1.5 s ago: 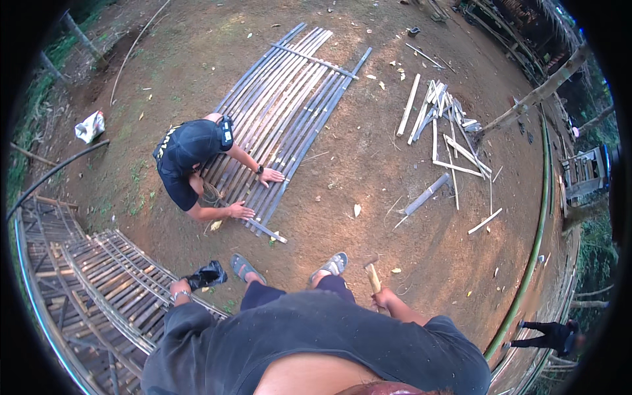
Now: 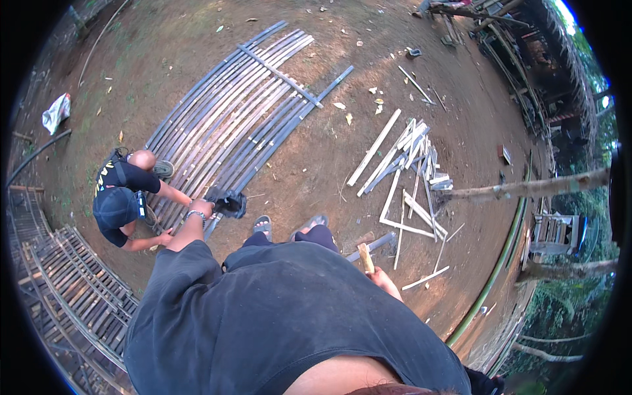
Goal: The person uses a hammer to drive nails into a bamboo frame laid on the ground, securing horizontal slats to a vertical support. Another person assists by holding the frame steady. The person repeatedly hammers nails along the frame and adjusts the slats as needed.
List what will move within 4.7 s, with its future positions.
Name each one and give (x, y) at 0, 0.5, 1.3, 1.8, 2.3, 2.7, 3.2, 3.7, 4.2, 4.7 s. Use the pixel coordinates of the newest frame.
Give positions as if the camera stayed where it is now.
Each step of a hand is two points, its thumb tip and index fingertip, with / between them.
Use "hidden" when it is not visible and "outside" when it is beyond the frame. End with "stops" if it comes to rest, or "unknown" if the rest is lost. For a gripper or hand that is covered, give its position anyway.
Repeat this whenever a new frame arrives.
black plastic bag: (228, 203) (261, 175) (292, 130) (299, 108) (341, 126) (352, 114) (347, 99) (346, 90) (352, 105) (343, 97)
wooden-handled hatchet hammer: (367, 260) (392, 192) (414, 103) (399, 63) (384, 39) (371, 39) (381, 39) (375, 36) (360, 22) (363, 40)
left hand: (214, 208)/(208, 208) (247, 175)/(239, 181) (281, 134)/(276, 142) (295, 121)/(296, 129) (341, 139)/(337, 146) (354, 124)/(354, 130) (351, 106)/(349, 116) (345, 98)/(342, 106) (355, 114)/(353, 123) (342, 100)/(339, 107)
right hand: (364, 271)/(368, 272) (406, 206)/(407, 207) (420, 112)/(422, 111) (409, 69)/(407, 69) (390, 45)/(391, 47) (382, 41)/(380, 41) (389, 42)/(389, 43) (384, 38)/(382, 39) (366, 31)/(364, 31) (366, 46)/(365, 45)

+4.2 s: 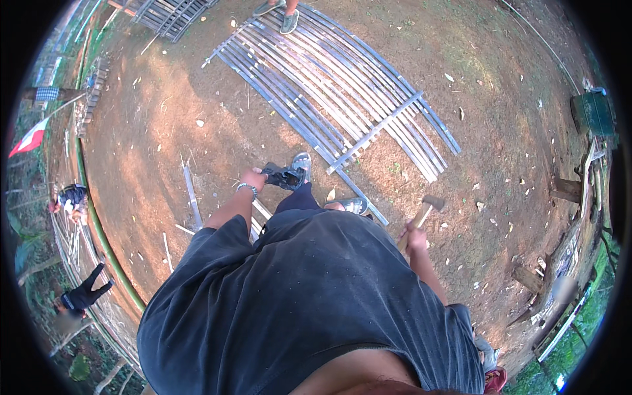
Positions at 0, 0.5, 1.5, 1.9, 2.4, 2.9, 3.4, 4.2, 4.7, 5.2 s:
black plastic bag: (284, 178) (290, 166) (344, 181) (331, 181) (353, 194) (363, 210) (344, 201) (337, 207) (338, 208) (337, 212)
wooden-handled hatchet hammer: (422, 217) (389, 216) (375, 203) (357, 210) (371, 223) (370, 234) (362, 227) stops
left hand: (267, 175)/(260, 174) (280, 160)/(277, 159) (330, 173)/(339, 170) (314, 168)/(313, 164) (340, 193)/(343, 188) (343, 226)/(342, 223) (342, 223)/(339, 221) (335, 203)/(333, 200) (340, 204)/(337, 203) (323, 214)/(328, 210)
right hand: (405, 223)/(407, 222) (376, 217)/(381, 218) (360, 190)/(369, 199) (343, 205)/(350, 205) (358, 218)/(363, 215) (354, 232)/(360, 229) (343, 231)/(349, 227) (343, 239)/(349, 233) stops

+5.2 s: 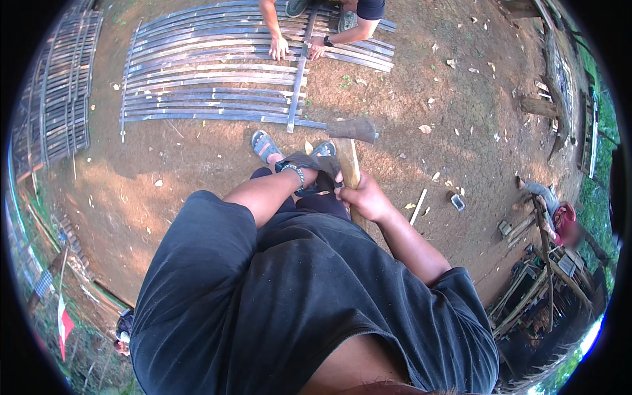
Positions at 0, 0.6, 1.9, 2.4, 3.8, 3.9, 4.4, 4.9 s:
black plastic bag: (316, 170) (319, 167) (335, 145) (350, 130) (372, 91) stops
wooden-handled hatchet hammer: (350, 169) (353, 166) (341, 174) (355, 152) (314, 98) (315, 103) (316, 118) (318, 118)
left hand: (308, 178)/(310, 170) (310, 171)/(309, 167) (287, 172)/(285, 171) (280, 169)/(280, 170) (292, 107)/(292, 105) (292, 110)/(292, 108) stops
right hand: (337, 192)/(338, 181) (339, 191)/(341, 181) (333, 170)/(333, 167) (348, 148)/(346, 148) (306, 93)/(310, 92) (307, 97)/(311, 97) (308, 110)/(312, 111) (311, 112)/(315, 112)

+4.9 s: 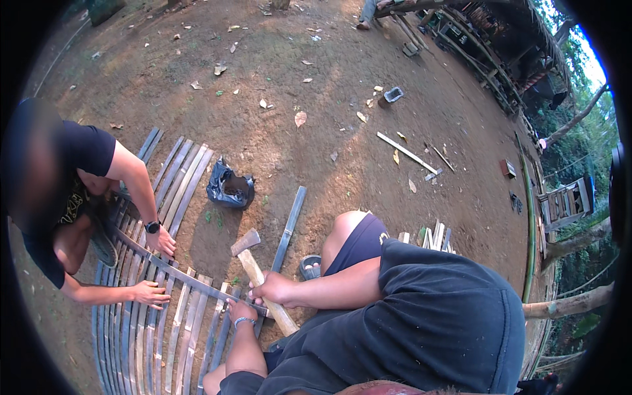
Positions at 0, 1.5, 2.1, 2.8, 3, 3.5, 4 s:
wooden-handled hatchet hammer: (262, 283) (219, 283) (237, 289) (240, 298) (239, 296) (244, 295) (244, 298)
left hand: (248, 305)/(242, 303) (233, 319)/(230, 318) (245, 311)/(244, 309) (247, 312)/(245, 310) (248, 312)/(245, 311) (248, 310)/(245, 309) (247, 310)/(243, 306)
right hand: (250, 294)/(251, 286) (218, 295)/(218, 289) (229, 301)/(230, 297) (236, 309)/(237, 307) stops

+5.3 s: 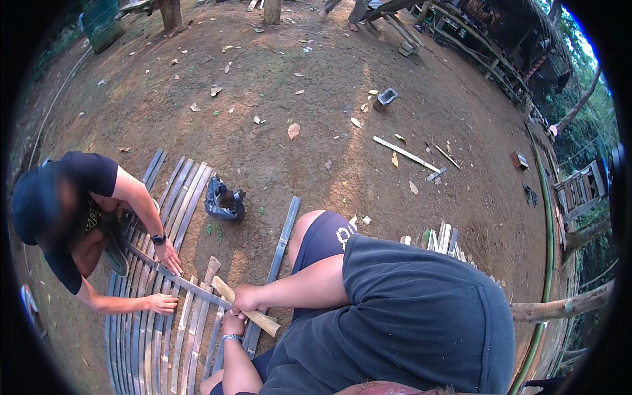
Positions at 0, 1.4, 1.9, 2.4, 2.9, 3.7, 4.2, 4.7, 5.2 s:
wooden-handled hatchet hammer: (239, 301) (240, 302) (239, 304) (237, 303) (259, 304) (261, 286) (209, 262) (222, 265) (239, 252)
left hand: (246, 313)/(243, 312) (245, 310)/(242, 311) (243, 307)/(242, 314) (251, 302)/(251, 306) (246, 304)/(246, 305) (193, 268)/(192, 269) stops
right hand: (234, 313)/(236, 312) (234, 313)/(235, 310) (235, 314)/(236, 314) (244, 312)/(246, 311) (254, 307)/(255, 303) (266, 292)/(268, 286) (216, 271)/(216, 262) (228, 272)/(229, 264) (247, 265)/(252, 251)

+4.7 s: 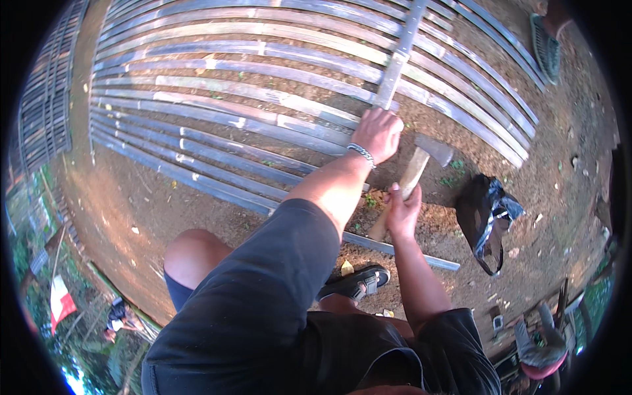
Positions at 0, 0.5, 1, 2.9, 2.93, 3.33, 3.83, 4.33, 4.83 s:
wooden-handled hatchet hammer: (407, 185) (419, 203) (413, 214) stops
short bamboo slat: hidden hidden hidden (347, 342) (349, 343) (349, 352) (388, 350) (517, 215) (476, 142)
left hand: (397, 128)/(397, 127) (395, 122)/(397, 122) (388, 105)/(385, 102) (379, 66)/(378, 61) (379, 66)/(378, 61) (381, 82)/(380, 78) (385, 101)/(382, 97) (400, 119)/(401, 115) (393, 115)/(399, 107)
right hand: (394, 186)/(403, 181) (399, 207)/(415, 210) (370, 262)/(379, 252) (321, 339)/(323, 338) (323, 340)/(325, 339) (324, 356)/(323, 353) (331, 373)/(332, 374) (500, 309)/(511, 309) (526, 200)/(531, 188)

